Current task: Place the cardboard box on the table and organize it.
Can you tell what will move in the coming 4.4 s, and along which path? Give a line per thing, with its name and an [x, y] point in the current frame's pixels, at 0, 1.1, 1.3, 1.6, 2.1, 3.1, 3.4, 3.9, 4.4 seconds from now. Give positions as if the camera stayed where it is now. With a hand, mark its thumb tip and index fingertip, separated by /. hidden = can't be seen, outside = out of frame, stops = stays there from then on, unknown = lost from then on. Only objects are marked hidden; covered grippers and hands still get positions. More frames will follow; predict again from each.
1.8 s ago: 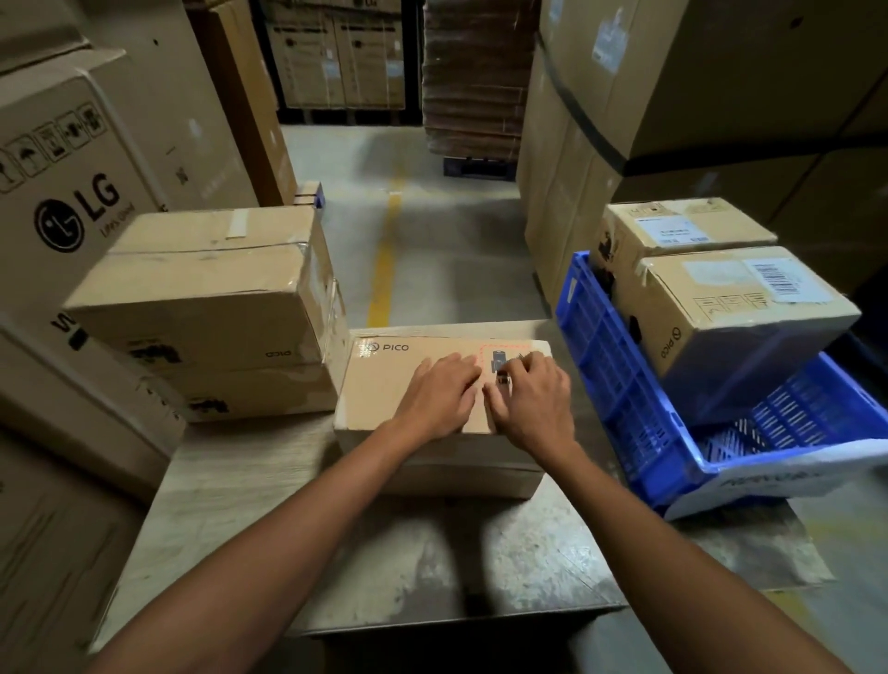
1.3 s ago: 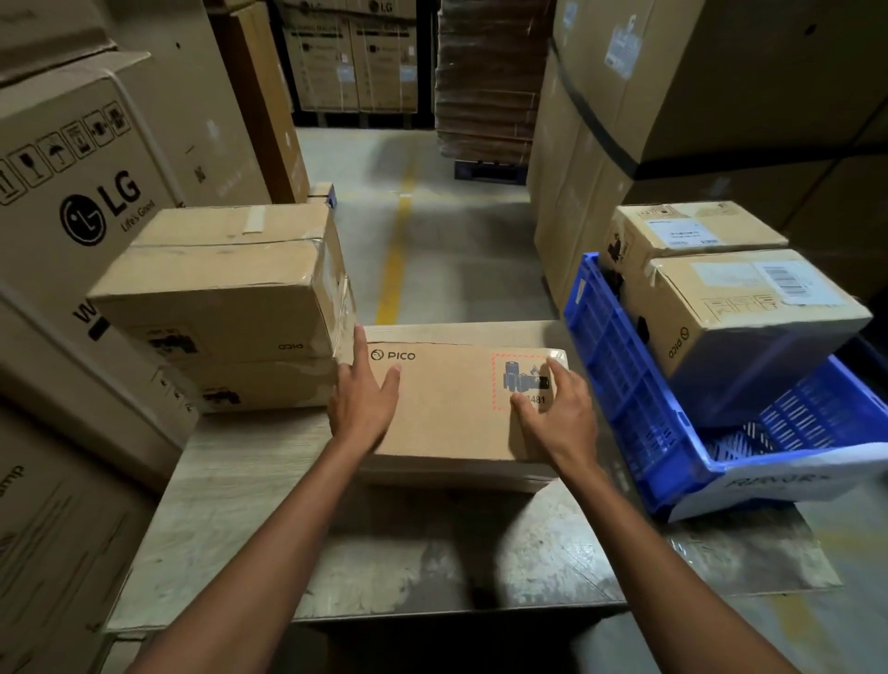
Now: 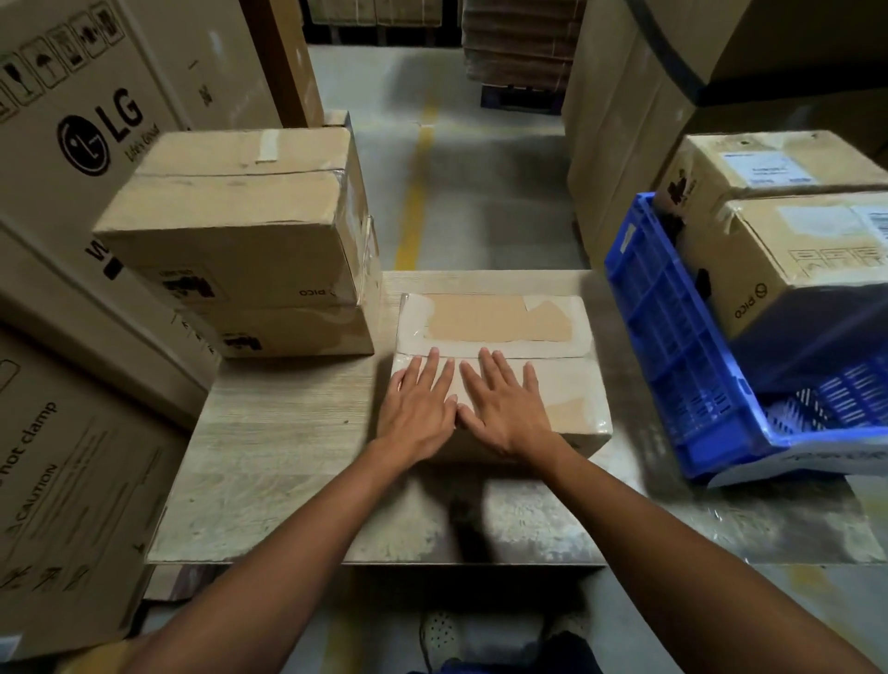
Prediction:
PICO cardboard box with wide pale torn patches: [497, 372] [495, 377] [496, 374] [496, 376] [493, 373] [491, 378] [495, 372] [490, 360] [481, 356]
left hand: [453, 394]/[449, 354] [500, 382]/[503, 357] [505, 402]/[508, 384] [510, 404]/[514, 391] [541, 404]/[547, 371] [484, 348]/[464, 322] [465, 334]/[438, 319] [437, 306]/[454, 315] [452, 334]/[434, 294]
right hand: [459, 400]/[466, 359] [507, 391]/[512, 365] [516, 402]/[518, 401] [523, 407]/[518, 403] [549, 402]/[558, 379] [543, 365]/[582, 330] [560, 358]/[587, 318] [473, 293]/[469, 286] [492, 338]/[500, 318]

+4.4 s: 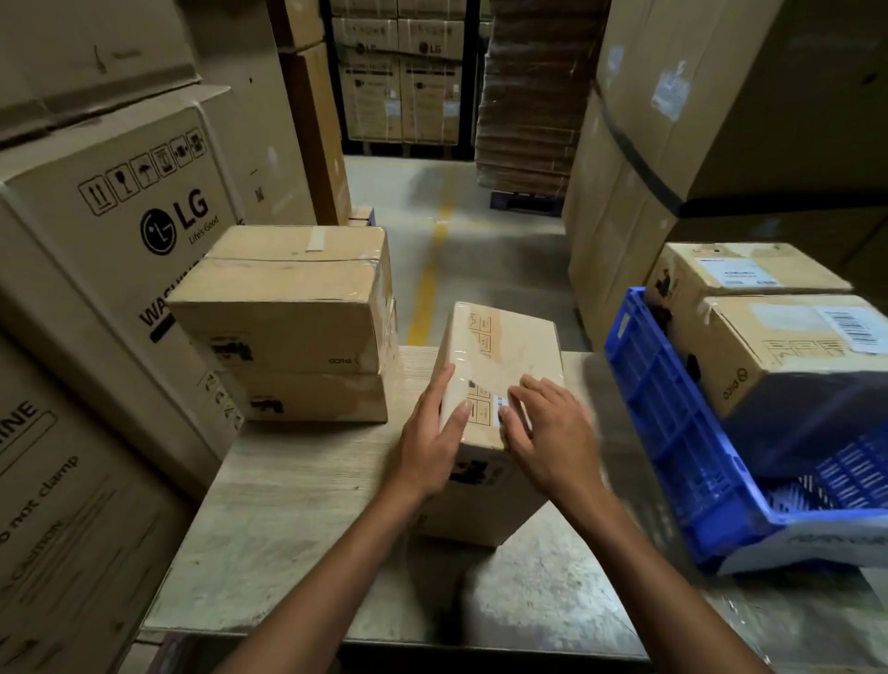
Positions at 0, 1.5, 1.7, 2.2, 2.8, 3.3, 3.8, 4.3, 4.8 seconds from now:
PICO cardboard box with wide pale torn patches: [493, 421] [479, 419] [480, 416] [483, 424] [511, 452] [503, 462] [505, 459] [507, 415] [496, 427]
left hand: [469, 400]/[453, 365] [471, 365]/[471, 367] [475, 350]/[476, 335] [404, 360]/[449, 382] [419, 414]/[462, 425] [411, 396]/[427, 405] [432, 342]/[472, 382] [419, 353]/[456, 366] [446, 394]/[451, 391]
right hand: [503, 405]/[510, 389] [476, 375]/[487, 365] [476, 362]/[491, 353] [552, 363]/[526, 381] [599, 421]/[550, 436] [592, 418]/[557, 435] [585, 370]/[538, 402] [592, 394]/[551, 405] [549, 404]/[553, 397]

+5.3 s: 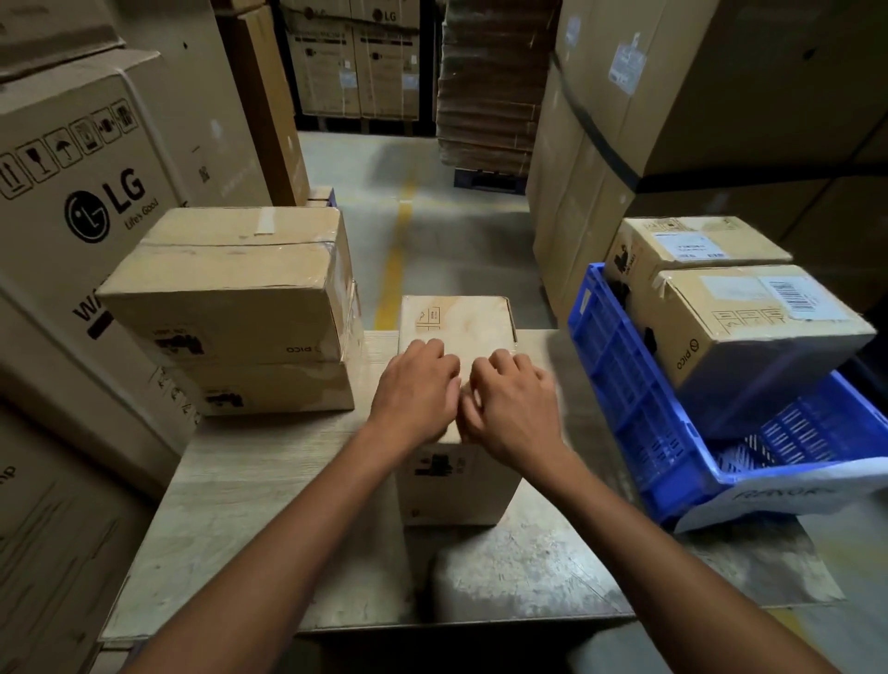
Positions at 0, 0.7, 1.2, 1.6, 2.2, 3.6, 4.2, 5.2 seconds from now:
PICO cardboard box with wide pale torn patches: [458, 410] [458, 409] [474, 408] [529, 410] [523, 422] [251, 447] [232, 450] [232, 450]
left hand: [457, 370]/[454, 367] [441, 334]/[449, 311] [419, 326]/[426, 317] [544, 335]/[524, 316] [515, 414]/[501, 379] [222, 435]/[227, 398] [441, 441]/[453, 383] outside
right hand: [468, 386]/[482, 385] [448, 336]/[464, 326] [460, 353]/[479, 325] [583, 347]/[579, 343] [600, 409]/[595, 390] [255, 443]/[286, 407] [449, 448]/[501, 397] outside

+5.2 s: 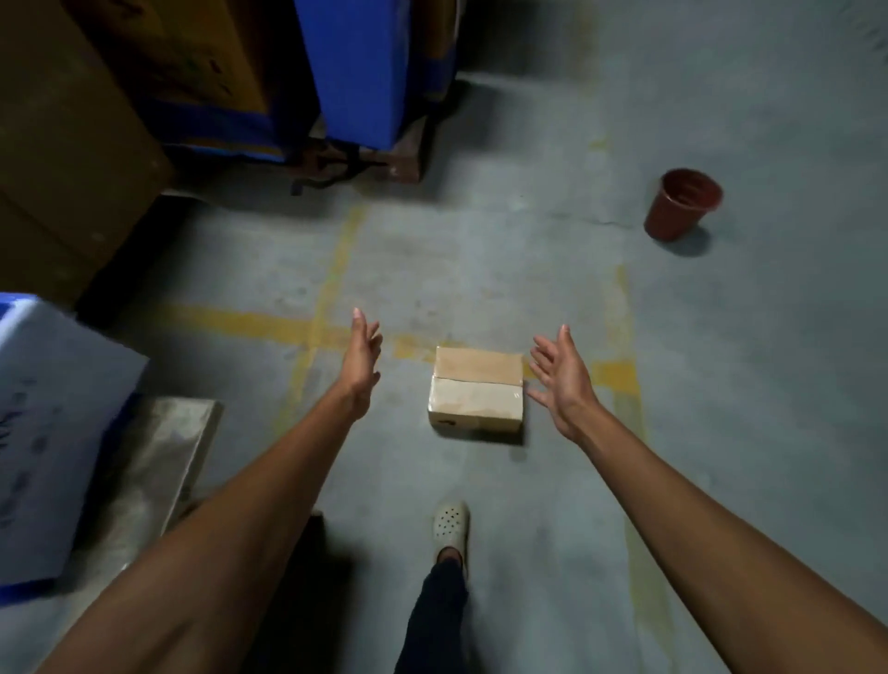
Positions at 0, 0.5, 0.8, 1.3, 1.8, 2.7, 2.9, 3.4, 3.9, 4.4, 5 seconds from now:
PICO cardboard box with one pale flap: [477, 389] [477, 389] [479, 384] [478, 381] [478, 398] outside outside outside outside outside outside
left hand: [359, 309]/[379, 321] [419, 335]/[420, 348] [430, 369]/[433, 385] [433, 348]/[443, 360] [385, 340]/[398, 349] unknown
right hand: [561, 324]/[535, 336] [531, 355]/[523, 365] [503, 391]/[515, 406] [520, 387]/[522, 384] [551, 376]/[561, 358] outside outside outside outside outside outside

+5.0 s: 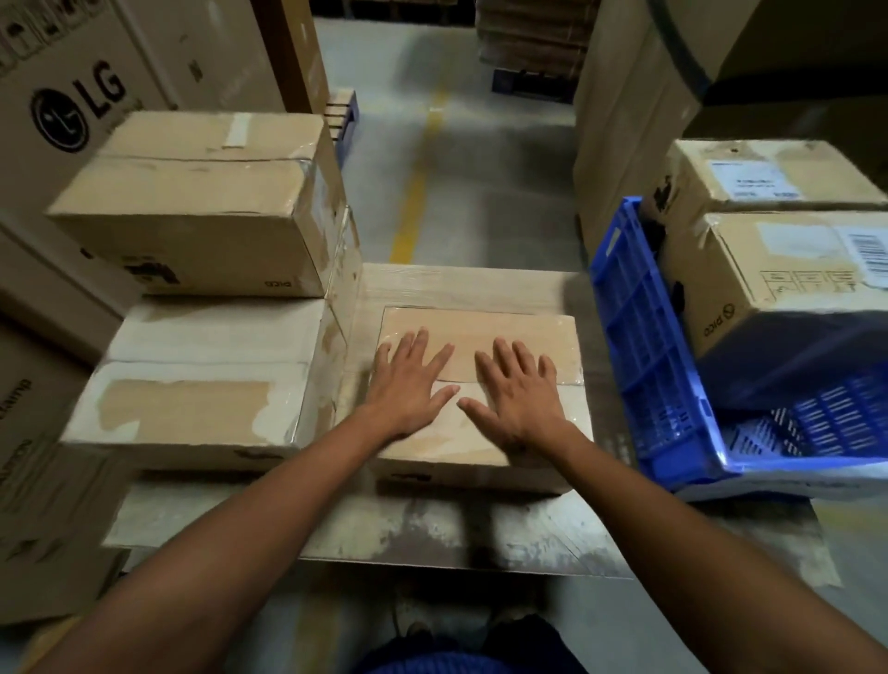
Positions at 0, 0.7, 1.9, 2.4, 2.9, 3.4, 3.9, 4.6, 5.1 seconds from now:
PICO cardboard box with one pale flap: [479, 397] [478, 401] [462, 353] [465, 351] [467, 350] [463, 352] [461, 362] [457, 372] [475, 384]
left hand: [457, 382]/[449, 340] [457, 389]/[430, 329] [374, 326]/[352, 317] [428, 362]/[435, 348] [440, 328]/[438, 289] [427, 326]/[421, 281] [390, 320]/[364, 301] [374, 371]/[363, 341] [404, 407]/[379, 372]
right hand: [462, 396]/[480, 351] [496, 405]/[514, 348] [548, 341]/[586, 352] [459, 362]/[461, 344] [446, 336]/[453, 300] [468, 331]/[485, 290] [534, 329]/[590, 300] [529, 390]/[563, 399] [435, 411]/[457, 377]

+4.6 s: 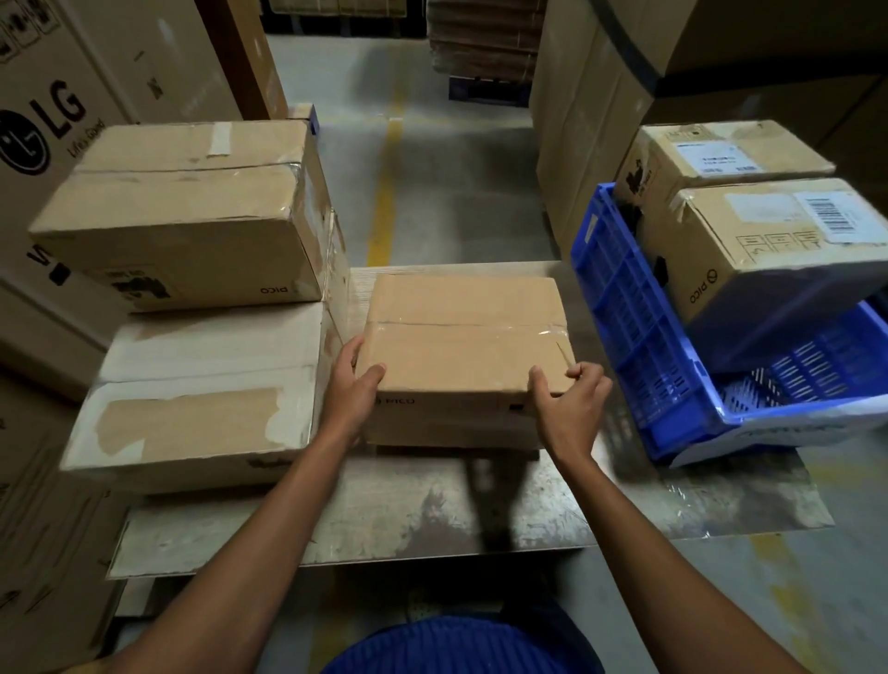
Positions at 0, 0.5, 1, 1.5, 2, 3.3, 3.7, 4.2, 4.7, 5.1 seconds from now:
PICO cardboard box with one pale flap: [465, 359] [483, 369] [482, 365] [473, 368] [472, 369] [468, 366] [469, 355] [462, 333] [466, 348] [464, 348]
left hand: [383, 366]/[367, 338] [415, 399]/[386, 367] [419, 359]/[409, 325] [431, 342]/[422, 308] [448, 384]/[435, 328] [460, 318]/[443, 296] [397, 286]/[372, 270] [372, 303]/[355, 300] [386, 359]/[396, 341] [410, 316]/[411, 309]
right hand: [536, 368]/[569, 374] [447, 398]/[464, 365] [421, 378]/[434, 330] [424, 366]/[433, 313] [441, 401]/[448, 337] [512, 325]/[528, 306] [535, 282]/[573, 264] [549, 298]/[573, 300] [448, 351]/[450, 335] [418, 331]/[426, 318]

